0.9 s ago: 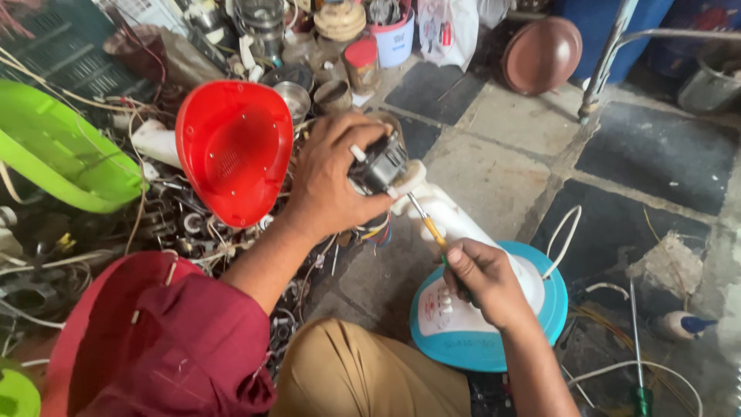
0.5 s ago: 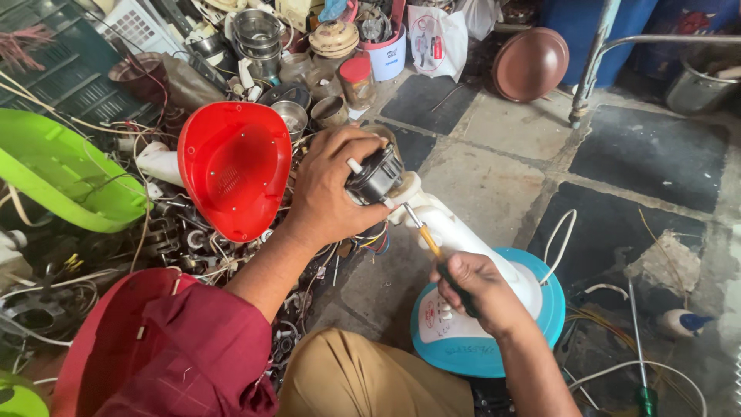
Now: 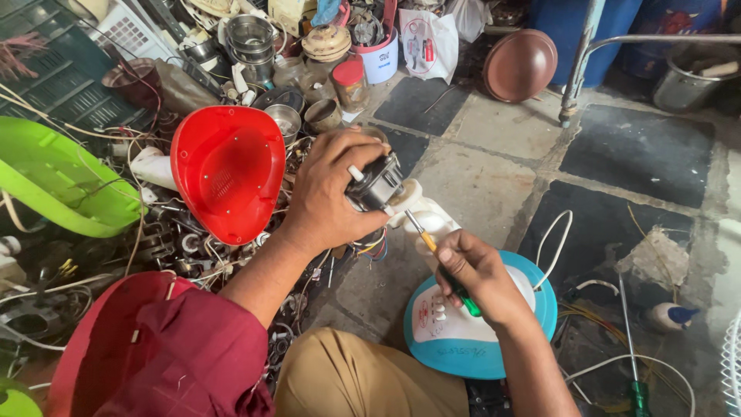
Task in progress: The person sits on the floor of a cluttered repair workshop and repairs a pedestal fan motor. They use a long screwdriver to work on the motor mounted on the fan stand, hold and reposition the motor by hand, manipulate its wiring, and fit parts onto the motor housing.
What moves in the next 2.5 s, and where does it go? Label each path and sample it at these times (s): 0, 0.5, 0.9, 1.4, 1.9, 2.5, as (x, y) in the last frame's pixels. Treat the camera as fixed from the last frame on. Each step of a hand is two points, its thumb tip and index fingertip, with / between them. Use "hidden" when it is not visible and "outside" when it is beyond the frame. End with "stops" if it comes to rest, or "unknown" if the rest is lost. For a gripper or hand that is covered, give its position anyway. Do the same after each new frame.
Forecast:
green-handled screwdriver with yellow sleeve: (442, 264) (455, 273) (452, 266) (465, 255) (572, 351) (568, 401)
black fan motor on white and blue stand: (375, 183) (389, 191) (396, 191) (419, 187) (496, 200) (574, 235)
left hand: (388, 203)/(382, 149) (398, 213)/(400, 153) (403, 216)/(408, 156) (420, 215)/(428, 152) (486, 239)/(497, 165) (541, 198)/(558, 159)
right hand: (436, 248)/(437, 254) (446, 250)/(432, 241) (443, 248)/(444, 240) (456, 247)/(456, 236) (554, 269)/(542, 277) (586, 334)/(592, 321)

